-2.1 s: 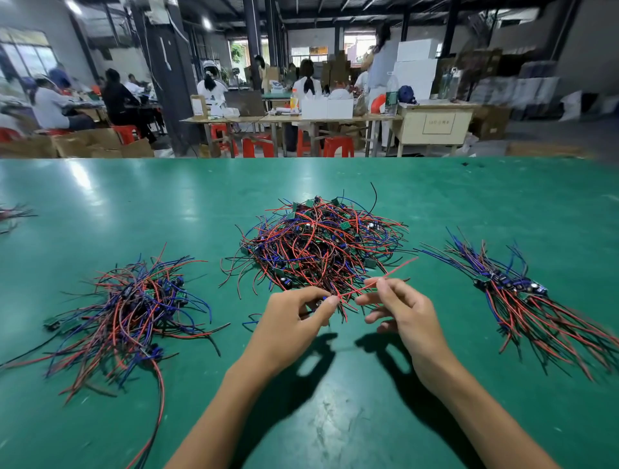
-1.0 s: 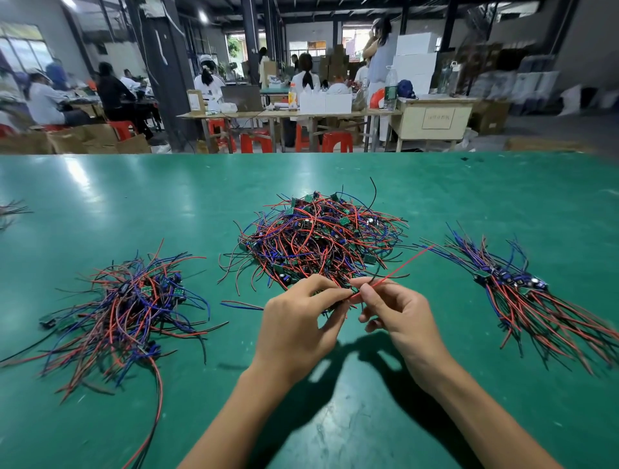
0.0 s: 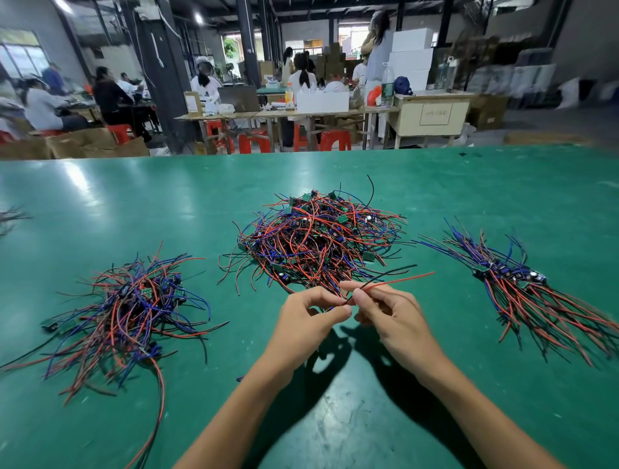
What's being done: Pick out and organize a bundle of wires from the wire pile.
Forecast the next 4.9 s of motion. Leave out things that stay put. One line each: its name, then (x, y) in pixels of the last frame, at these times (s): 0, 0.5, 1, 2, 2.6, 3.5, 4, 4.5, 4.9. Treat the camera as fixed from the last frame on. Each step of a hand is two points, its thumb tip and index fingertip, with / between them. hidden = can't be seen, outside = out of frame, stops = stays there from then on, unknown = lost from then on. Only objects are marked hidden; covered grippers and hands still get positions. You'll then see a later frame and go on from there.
small circuit board with red, black and blue wires: (340, 304) (343, 302) (342, 313) (341, 328) (325, 293) (349, 280) (356, 285) (373, 280) (373, 284)
left hand: (350, 307)/(346, 310) (349, 301)/(350, 311) (354, 305)/(360, 323) (354, 323)/(360, 333) (331, 271)/(347, 275) (336, 268)/(342, 285) (343, 274)/(347, 287) (295, 254)/(305, 258) (285, 256)/(307, 267)
right hand: (354, 291)/(341, 287) (358, 288)/(340, 289) (355, 299)/(334, 305) (401, 276)/(384, 277) (337, 314)/(335, 303) (368, 273)/(360, 276) (367, 276)/(359, 265) (379, 275)/(376, 264) (374, 281)/(370, 268)

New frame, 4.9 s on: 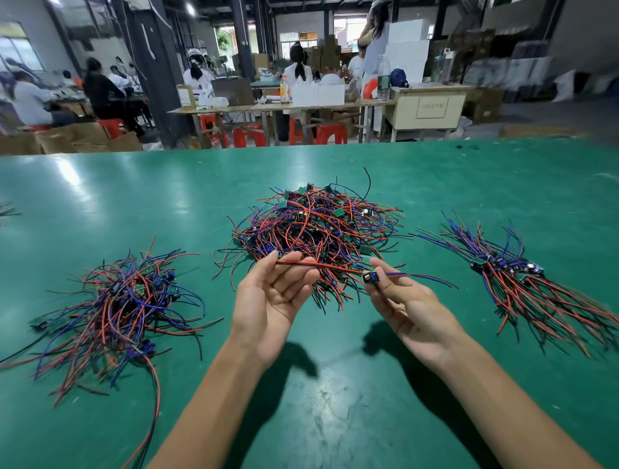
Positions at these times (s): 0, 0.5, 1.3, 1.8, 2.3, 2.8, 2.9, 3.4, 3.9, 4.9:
small circuit board with red, black and blue wires: (370, 278) (363, 313) (349, 319) (360, 343) (340, 322) (325, 275) (330, 268) (352, 261) (327, 264) (288, 292)
left hand: (280, 250)/(303, 261) (341, 275)/(363, 299) (352, 295)/(364, 308) (372, 320)/(376, 340) (355, 293)/(365, 303) (314, 262)/(322, 264) (317, 264)/(320, 264) (317, 267)/(326, 263) (329, 270)/(337, 252) (271, 260)/(300, 264)
right hand: (372, 275)/(367, 262) (363, 296)/(361, 280) (350, 285)/(327, 288) (397, 279)/(398, 274) (402, 250)/(375, 251) (314, 305)/(327, 297) (336, 284)/(336, 289) (401, 255)/(388, 255) (367, 271)/(360, 269) (316, 322)/(309, 309)

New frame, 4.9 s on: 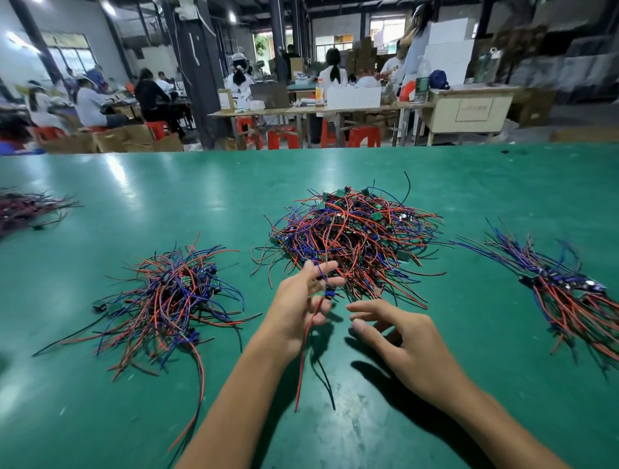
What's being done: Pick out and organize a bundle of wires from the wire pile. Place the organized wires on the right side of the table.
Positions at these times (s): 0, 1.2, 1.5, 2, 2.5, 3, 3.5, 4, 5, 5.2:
small circuit board with red, black and blue wires: (329, 293) (404, 279) (427, 267) (533, 270) (521, 280) stops
small circuit board with red, black and blue wires: (403, 256) (403, 256) (403, 256) (403, 256) (403, 256) (411, 264) (416, 267) (416, 278) (234, 274) (208, 273)
left hand: (311, 260)/(339, 266) (377, 286)/(397, 253) (398, 284)/(379, 253) (355, 290)/(350, 270) (355, 294)/(357, 283) (350, 289)/(362, 280) (407, 292)/(405, 260) (380, 280)/(397, 279) (241, 273)/(225, 257) (274, 273)/(278, 257)
right hand: (355, 324)/(348, 311) (408, 278)/(386, 275) (435, 252)/(410, 247) (532, 255)/(543, 257) (404, 258)/(404, 245) (398, 269)/(404, 262) (426, 267)/(420, 263) (417, 256)/(421, 283) (380, 306)/(383, 300) (374, 304)/(381, 307)

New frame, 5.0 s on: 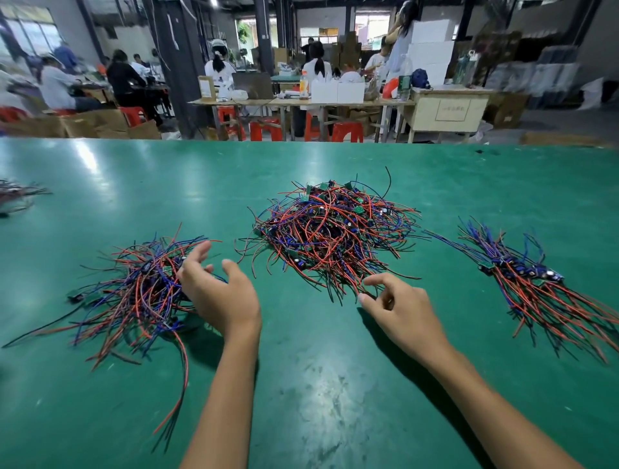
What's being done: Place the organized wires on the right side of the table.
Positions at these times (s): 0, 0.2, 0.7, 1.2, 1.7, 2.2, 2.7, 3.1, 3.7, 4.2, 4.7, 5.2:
small circuit board with red, black and blue wires: (217, 262) (191, 262) stops
small circuit board with red, black and blue wires: hidden hidden (347, 273) (343, 285) (362, 265) (366, 267) (367, 271) (377, 283) (365, 313) (356, 315) (360, 309) (361, 302)
left hand: (225, 262)/(208, 246) (258, 262)/(262, 247) (308, 277)/(298, 257) (353, 291)/(350, 272) (366, 272)/(366, 267) (368, 278)/(370, 256) (366, 281)/(366, 267) (384, 299)/(379, 283) (374, 299)/(377, 305) (372, 304)/(373, 309) (371, 294)/(381, 309) (384, 298)/(375, 309)
right hand: (360, 294)/(363, 288) (355, 293)/(361, 295) (375, 276)/(380, 282) (413, 249)/(408, 252) (441, 237)/(441, 253) (395, 250)/(359, 273) (386, 265)/(380, 245) (387, 264)/(380, 254) (372, 273)/(366, 277) (370, 276)/(371, 291) (370, 273)/(361, 276) (392, 274)/(376, 276)

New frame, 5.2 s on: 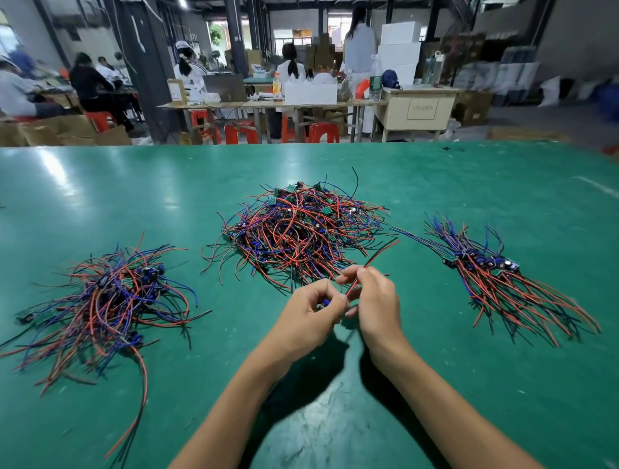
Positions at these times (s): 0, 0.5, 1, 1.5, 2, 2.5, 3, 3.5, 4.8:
small circuit board with red, black and blue wires: (327, 303) (323, 311) (322, 296) (305, 269) (318, 274) (350, 262) (358, 272) (348, 302) (349, 302)
left hand: (348, 297)/(340, 309) (344, 308)/(339, 320) (334, 287)/(349, 288) (302, 256)/(311, 249) (311, 264)/(311, 267) (312, 269)/(307, 261) (323, 276)/(338, 279) (340, 309)/(346, 306) (340, 316)/(341, 295)
right hand: (357, 273)/(340, 276) (388, 265)/(382, 263) (350, 267)/(340, 274) (308, 290)/(316, 271) (332, 262)/(323, 269) (357, 247)/(349, 260) (357, 249)/(346, 260) (342, 277)/(342, 292) (342, 274)/(348, 293)

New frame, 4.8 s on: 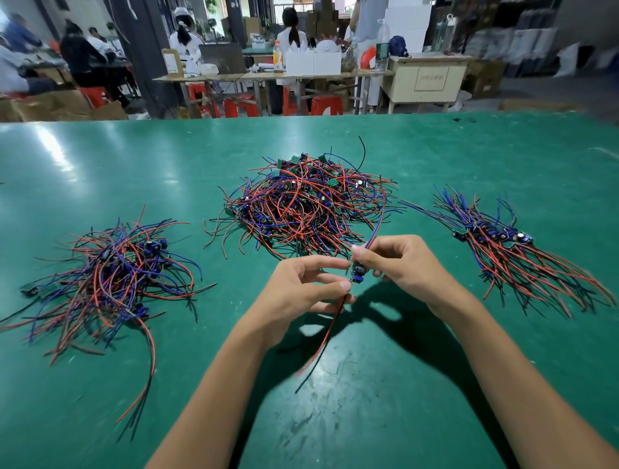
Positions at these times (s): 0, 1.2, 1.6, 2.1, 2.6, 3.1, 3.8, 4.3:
small circuit board with red, black and blue wires: (357, 274) (343, 287) (356, 305) (354, 307) (344, 284) (358, 265) (361, 255) (357, 260)
left hand: (348, 287)/(349, 267) (344, 268)/(353, 268) (366, 288)/(370, 296) (363, 291)/(369, 300) (346, 260)/(359, 270) (344, 276)/(351, 261) (348, 267)/(362, 268) (338, 266)/(352, 262)
right hand: (351, 245)/(356, 265) (342, 252)/(323, 261) (377, 242)/(359, 247) (387, 232)/(368, 236) (362, 227)/(345, 234) (385, 215)/(369, 223) (393, 209)/(379, 218) (384, 213)/(368, 217)

